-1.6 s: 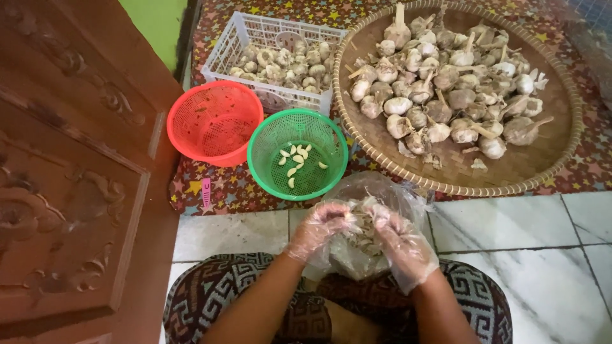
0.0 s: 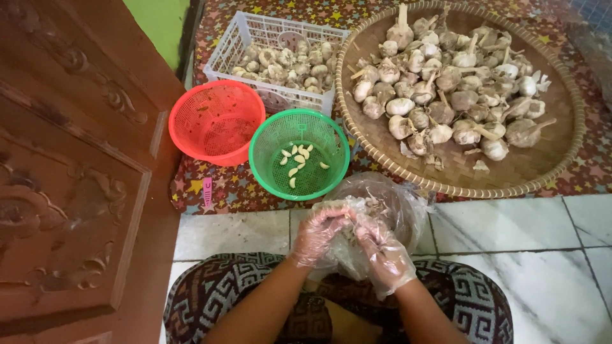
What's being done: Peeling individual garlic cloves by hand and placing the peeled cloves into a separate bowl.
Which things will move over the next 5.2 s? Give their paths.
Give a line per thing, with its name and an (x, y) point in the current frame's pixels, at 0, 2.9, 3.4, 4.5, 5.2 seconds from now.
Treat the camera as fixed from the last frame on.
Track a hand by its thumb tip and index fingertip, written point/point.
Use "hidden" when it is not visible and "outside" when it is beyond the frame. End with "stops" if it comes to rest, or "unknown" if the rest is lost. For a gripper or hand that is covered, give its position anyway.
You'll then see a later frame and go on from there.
peeled garlic clove: (351, 216) (350, 220) (337, 211) hidden (286, 190)
left hand: (349, 223)/(348, 212) (349, 225)/(348, 217) (337, 220)/(338, 204) (283, 195)/(267, 191) (287, 197)/(279, 195)
right hand: (358, 233)/(352, 212) (377, 230)/(357, 218) (394, 211)/(390, 197) (360, 207)/(370, 205) (373, 213)/(380, 207)

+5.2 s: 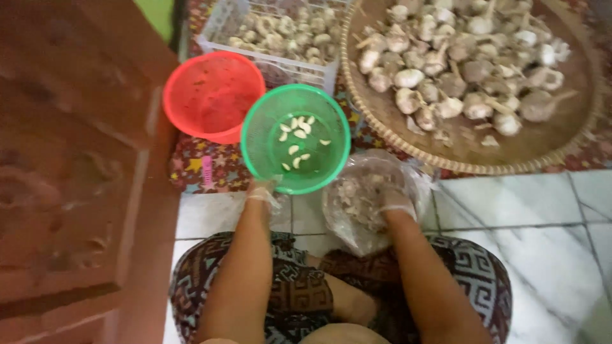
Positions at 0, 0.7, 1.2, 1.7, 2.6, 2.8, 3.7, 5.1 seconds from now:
left hand: (290, 178)/(281, 177) (303, 167)/(281, 161) (366, 212)/(366, 203) (357, 204)/(356, 204) (341, 235)/(337, 230) (334, 243)/(331, 242) (333, 236)/(331, 240) (338, 235)/(334, 238)
right hand: (377, 194)/(385, 188) (386, 199)/(391, 205) (378, 218)/(373, 212) (382, 205)/(378, 206) (358, 227)/(355, 216) (357, 226)/(369, 195) (387, 218)/(387, 205) (396, 191)/(403, 191)

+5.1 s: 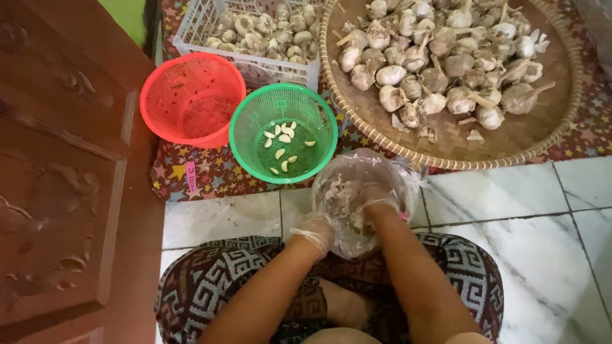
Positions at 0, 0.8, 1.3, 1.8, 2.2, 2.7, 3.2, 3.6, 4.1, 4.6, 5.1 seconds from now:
whole garlic bulb: (392, 97) (392, 97) (387, 102) (362, 108) (300, 186) (309, 191) (319, 196) (327, 200) (350, 204) (352, 207) (336, 188)
small knife with pink handle: (403, 216) (403, 216) (403, 216) (393, 198) (386, 187) (381, 177) (364, 192) (377, 197) (368, 205) hidden hidden
left hand: (325, 233)/(321, 237) (337, 214)/(328, 214) (399, 104)/(397, 97) (351, 86)/(354, 78) (297, 168)/(303, 160) (387, 250)/(371, 244) (379, 252)/(379, 252) (290, 177)/(334, 168) (344, 196)/(352, 193) (322, 196)/(345, 187) (322, 199)/(321, 185)
right hand: (381, 189)/(388, 188) (356, 207)/(357, 197) (353, 234)/(360, 203) (356, 211)/(366, 203) (360, 200)/(361, 222) (372, 222)/(361, 187) (387, 181)/(353, 177) (351, 193)/(339, 186) (343, 209)/(350, 194) (343, 201)/(344, 182) (381, 179)/(363, 174)

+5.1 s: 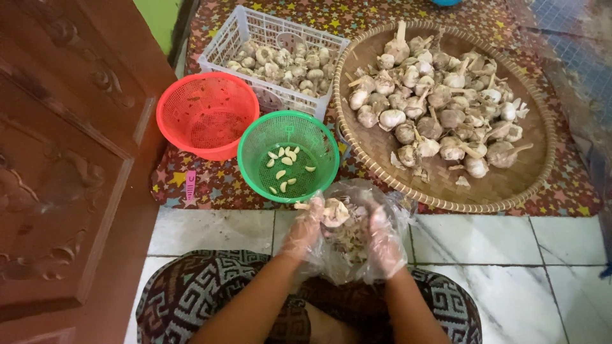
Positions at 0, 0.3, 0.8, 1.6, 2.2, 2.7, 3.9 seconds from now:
left hand: (320, 221)/(320, 207) (328, 217)/(325, 222) (342, 216)/(336, 212) (329, 211)/(323, 225) (313, 231)/(330, 215) (350, 233)/(337, 207) (345, 233)/(339, 208)
right hand: (380, 206)/(362, 200) (359, 217)/(351, 207) (360, 231)/(358, 217) (356, 228)/(353, 211) (356, 248)/(348, 205) (366, 232)/(354, 223) (345, 231)/(343, 222)

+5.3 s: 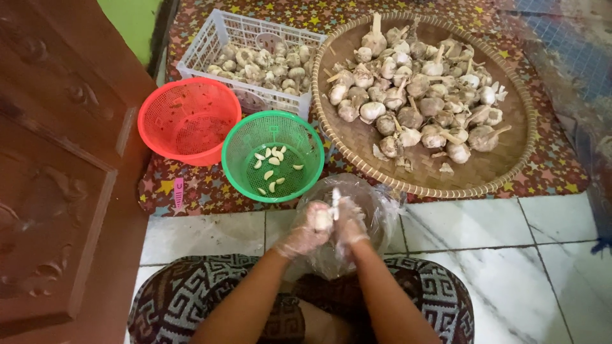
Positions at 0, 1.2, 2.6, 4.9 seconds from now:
left hand: (334, 230)/(331, 207) (313, 197)/(332, 190) (318, 212)/(318, 189) (330, 233)/(314, 201)
right hand: (329, 230)/(331, 222) (375, 209)/(358, 209) (343, 227)/(339, 210) (350, 218)/(332, 203)

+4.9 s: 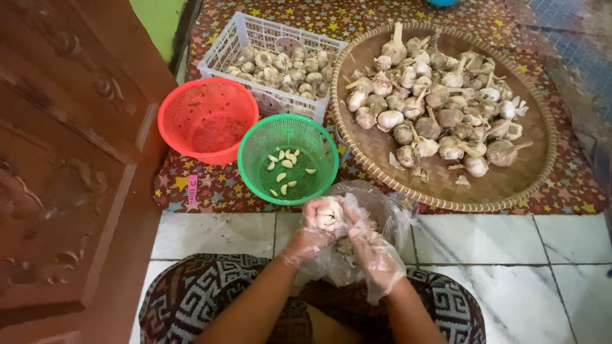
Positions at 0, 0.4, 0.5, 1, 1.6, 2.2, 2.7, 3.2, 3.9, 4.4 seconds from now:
whole garlic bulb: (329, 214) (323, 212) (323, 213) (324, 212) (335, 220) (339, 216) (339, 218) (343, 222) (329, 216) (334, 214)
left hand: (339, 236)/(326, 203) (338, 234)/(322, 201) (342, 235)/(324, 202) (342, 231)/(323, 200) (339, 237)/(328, 205) (337, 228)/(336, 204) (337, 229)/(340, 204) (346, 237)/(341, 207) (338, 226)/(330, 201) (340, 230)/(325, 207)
right hand: (362, 222)/(345, 206) (341, 231)/(339, 211) (347, 230)/(343, 218) (354, 225)/(341, 209) (360, 219)/(355, 209) (389, 213)/(366, 204) (361, 230)/(365, 209) (359, 235)/(358, 216) (370, 237)/(364, 223) (360, 224)/(351, 212)

